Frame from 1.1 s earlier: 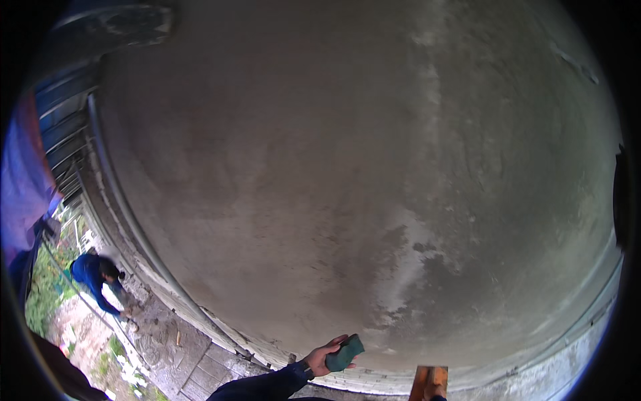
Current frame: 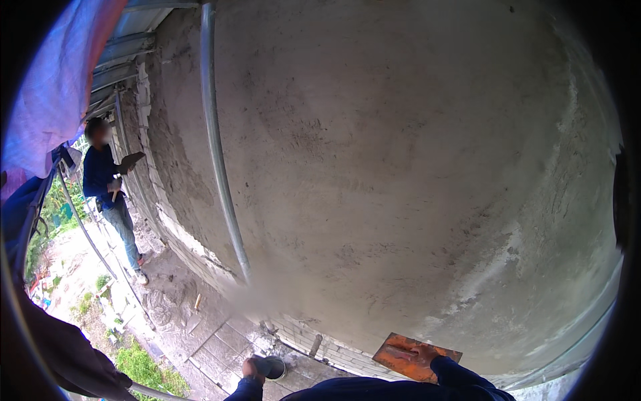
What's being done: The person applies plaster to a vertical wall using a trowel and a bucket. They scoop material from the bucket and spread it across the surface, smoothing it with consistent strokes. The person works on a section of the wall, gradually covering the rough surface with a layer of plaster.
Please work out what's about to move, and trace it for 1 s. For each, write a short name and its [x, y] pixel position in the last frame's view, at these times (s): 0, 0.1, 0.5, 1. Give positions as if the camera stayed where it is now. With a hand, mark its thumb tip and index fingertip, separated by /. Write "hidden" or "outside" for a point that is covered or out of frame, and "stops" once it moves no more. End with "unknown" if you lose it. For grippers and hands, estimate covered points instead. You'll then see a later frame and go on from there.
orange plastering float: [416, 358] [415, 354] [475, 223] [459, 183]
right hand: [408, 360]/[410, 352] [410, 354]/[412, 345] [476, 244]/[480, 232] [460, 199]/[474, 187]

